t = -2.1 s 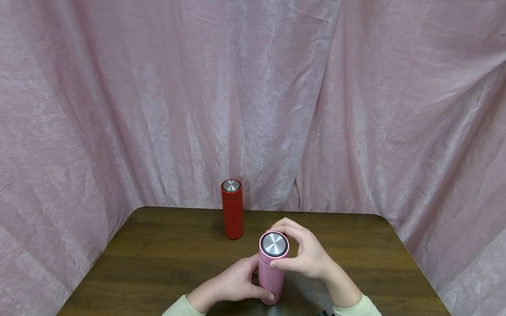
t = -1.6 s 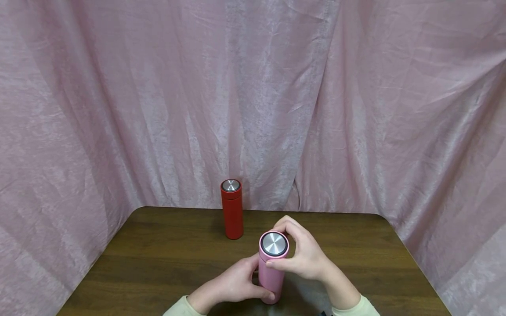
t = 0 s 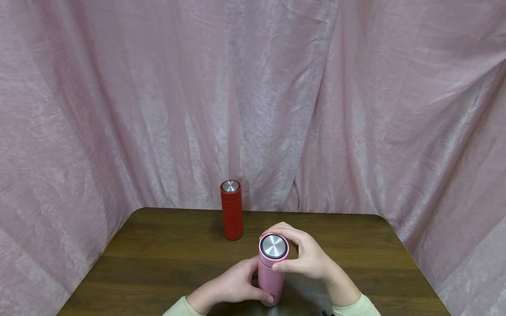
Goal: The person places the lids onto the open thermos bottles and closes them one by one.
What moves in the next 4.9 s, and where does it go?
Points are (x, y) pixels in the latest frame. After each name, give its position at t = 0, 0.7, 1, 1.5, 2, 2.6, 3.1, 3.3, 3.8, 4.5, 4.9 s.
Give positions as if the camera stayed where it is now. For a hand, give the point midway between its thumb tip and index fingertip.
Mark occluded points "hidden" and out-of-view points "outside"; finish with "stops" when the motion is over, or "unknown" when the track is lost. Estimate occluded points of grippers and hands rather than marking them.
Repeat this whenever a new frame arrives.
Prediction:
left hand: (273, 282) (273, 277) (273, 277) (272, 281) (272, 284) (272, 279) (271, 272) (270, 271) (271, 271) (270, 272) (271, 276)
right hand: (265, 251) (263, 248) (263, 249) (265, 246) (265, 254) (263, 250) (260, 245) stops

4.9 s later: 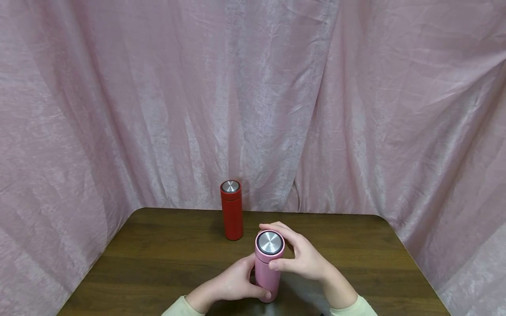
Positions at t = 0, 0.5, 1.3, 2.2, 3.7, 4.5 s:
pink thermos bottle: (267, 278) (267, 278) (268, 277) (270, 268) (277, 227) (276, 219)
pink thermos lid with silver top: (270, 245) (270, 245) (270, 243) (273, 236) (280, 197) (279, 191)
left hand: (271, 276) (271, 277) (271, 275) (274, 266) (280, 229) (280, 221)
right hand: (262, 244) (260, 247) (260, 247) (263, 238) (272, 199) (272, 193)

